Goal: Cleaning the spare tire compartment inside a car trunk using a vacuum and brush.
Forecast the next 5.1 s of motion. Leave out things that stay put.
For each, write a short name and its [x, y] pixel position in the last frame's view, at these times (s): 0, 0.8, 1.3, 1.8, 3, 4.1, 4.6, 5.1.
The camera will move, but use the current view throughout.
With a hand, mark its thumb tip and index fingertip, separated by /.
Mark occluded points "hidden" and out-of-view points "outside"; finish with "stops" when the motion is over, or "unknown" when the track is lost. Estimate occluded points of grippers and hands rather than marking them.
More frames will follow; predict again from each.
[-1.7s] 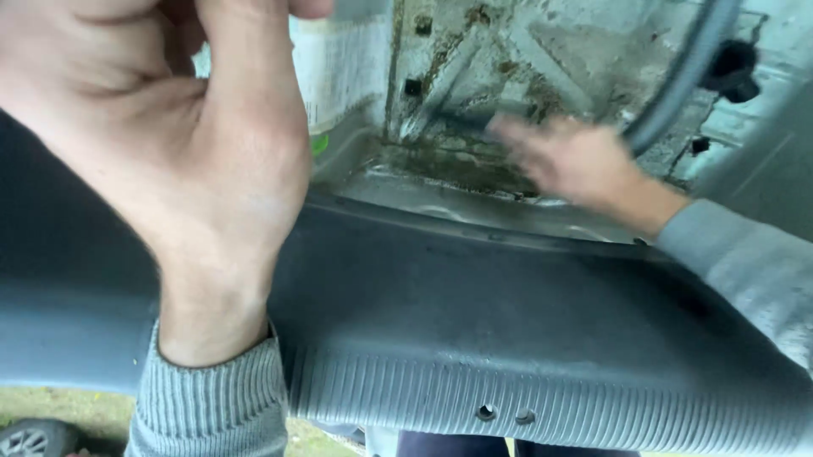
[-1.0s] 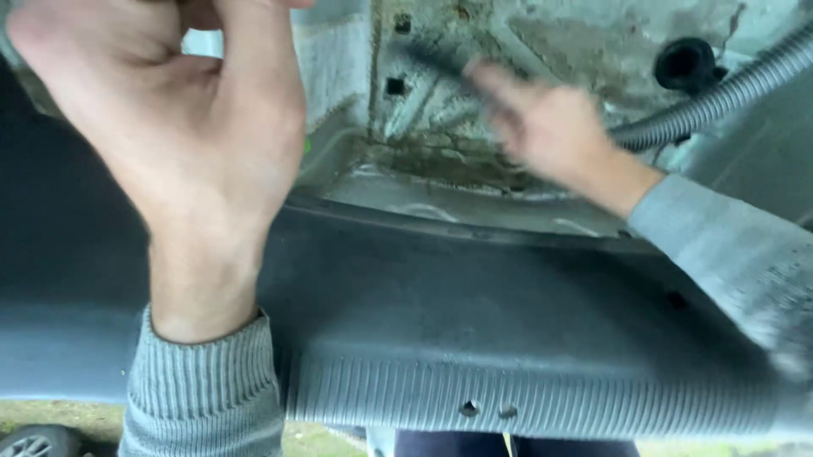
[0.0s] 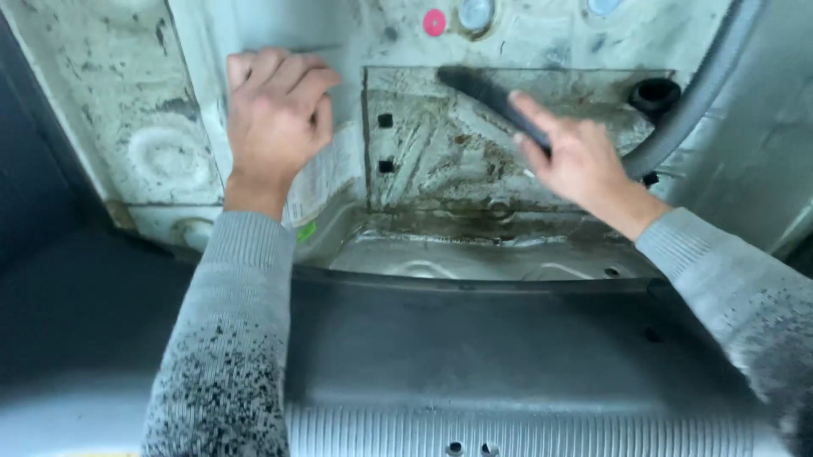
grey vacuum hose with black nozzle: [498, 100] [515, 61] [582, 22] outside hidden outside outside outside
small pink and green plastic discs: [434, 22] [446, 16] hidden hidden outside outside outside outside
left hand: [320, 88]/[335, 89] [364, 93]/[368, 72] outside outside outside outside outside outside
right hand: [512, 149]/[502, 109] [539, 106]/[547, 56] [598, 82]/[616, 25] outside unknown

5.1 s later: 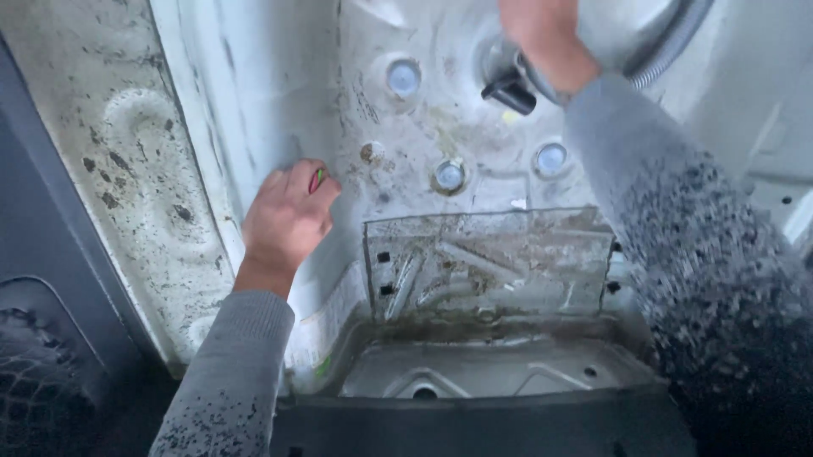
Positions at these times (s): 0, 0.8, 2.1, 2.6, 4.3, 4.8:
grey vacuum hose with black nozzle: [667, 51] [412, 195] [406, 167] [493, 176] [406, 313] [408, 339]
small pink and green plastic discs: [318, 180] [312, 173] [316, 167] [310, 162] hidden hidden
right hand: [468, 12]/outside [453, 200]/[431, 170] [434, 196]/[420, 157] [516, 222]/[506, 180] [441, 333]/[417, 316] [447, 354]/[415, 340]

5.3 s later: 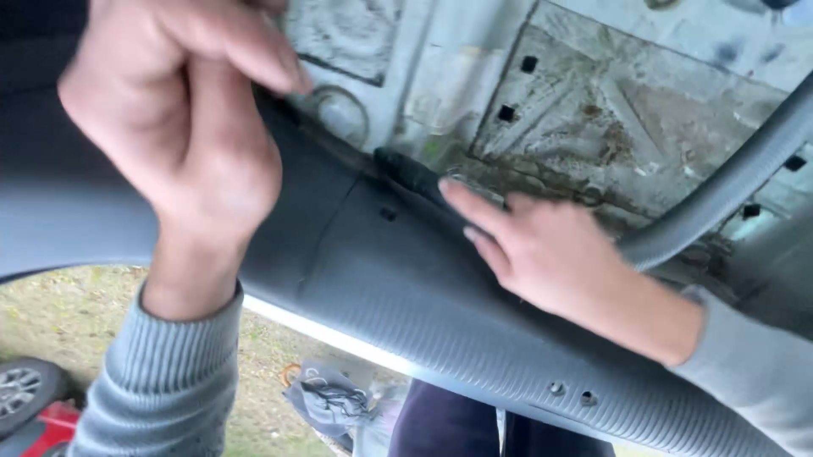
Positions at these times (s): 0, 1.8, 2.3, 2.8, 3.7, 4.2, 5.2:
left hand: [206, 1]/[273, 60] [307, 98]/[312, 97] outside outside outside outside unknown
right hand: [471, 225]/[443, 175] outside unknown

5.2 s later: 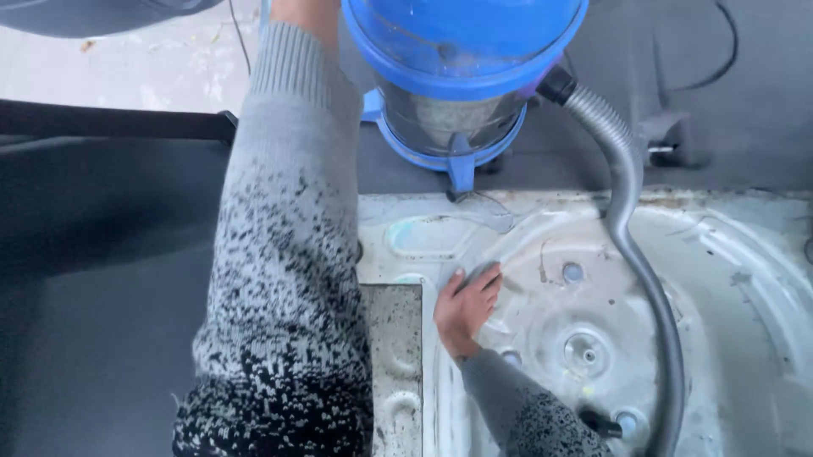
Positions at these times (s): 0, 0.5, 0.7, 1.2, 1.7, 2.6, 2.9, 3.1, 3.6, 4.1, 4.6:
small pink and green plastic discs: hidden hidden hidden [340, 155] outside outside outside outside outside stops
right hand: [459, 269]/[502, 263] [457, 271]/[499, 263] [457, 267]/[500, 261] [462, 267]/[505, 263] outside/[489, 423] outside outside outside outside outside outside

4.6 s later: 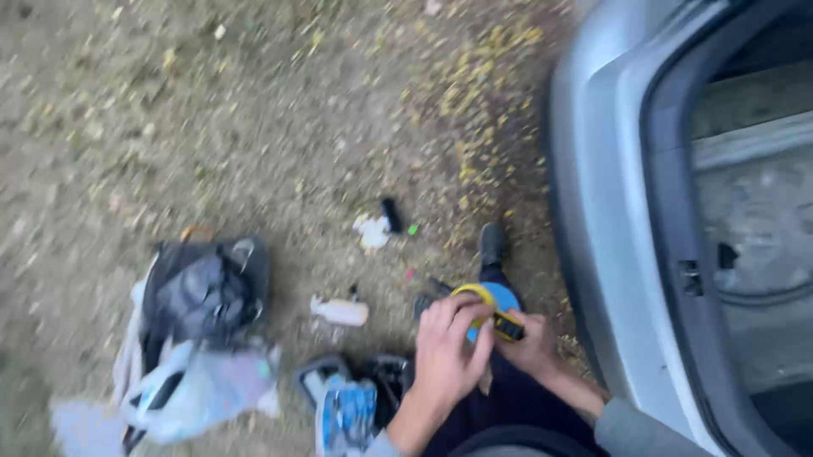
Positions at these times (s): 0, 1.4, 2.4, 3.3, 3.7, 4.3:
blue and yellow pump sprayer: [485, 312] [411, 310] [411, 310] [411, 310] hidden hidden
translucent pinkish spray bottle: [340, 311] [408, 260] outside [684, 180] [706, 169] [763, 157]
black detailing brush with grey collar: [353, 292] [348, 295] [649, 158] [707, 112] [725, 112] [759, 88]
left hand: [484, 327]/[483, 313] [356, 297]/[345, 298] [642, 162]/[638, 149] [691, 116]/[693, 110] [701, 118]/[706, 115] [755, 94]/[740, 98]
right hand: [485, 331]/[498, 322] [388, 263]/[385, 252] outside [739, 128]/[730, 138] [761, 113]/[752, 125] outside/[812, 116]

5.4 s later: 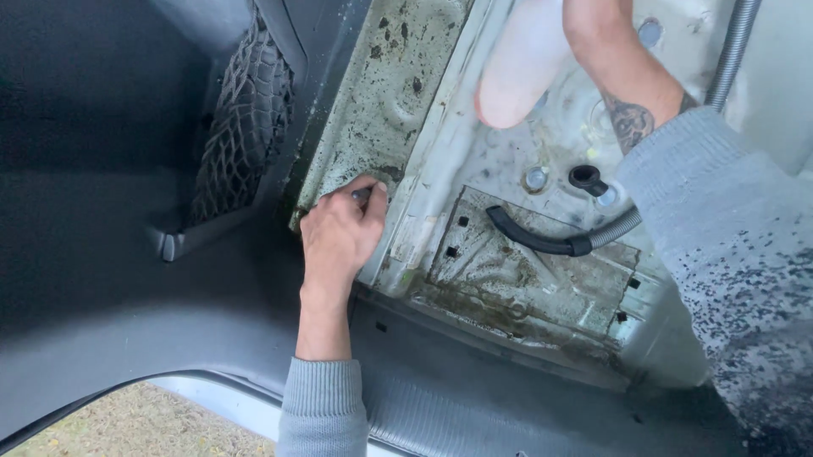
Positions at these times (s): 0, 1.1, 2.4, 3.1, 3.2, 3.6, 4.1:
translucent pinkish spray bottle: [527, 57] [620, 85] [490, 259] [471, 284] [482, 293] [508, 307] [491, 290]
black detailing brush with grey collar: [362, 194] [363, 202] [124, 313] [131, 266] [130, 270] [120, 253] [147, 261]
left hand: [379, 190]/[378, 189] [381, 194]/[381, 193] [95, 345]/[146, 304] [120, 366]/[169, 317] [118, 363]/[170, 318] [106, 346]/[155, 318] [139, 342]/[179, 308]
right hand: outside/[557, 5] outside/[664, 15] [481, 258]/[489, 255] [451, 296]/[463, 289] [460, 302]/[482, 297] [485, 319]/[505, 316] [472, 296]/[494, 291]

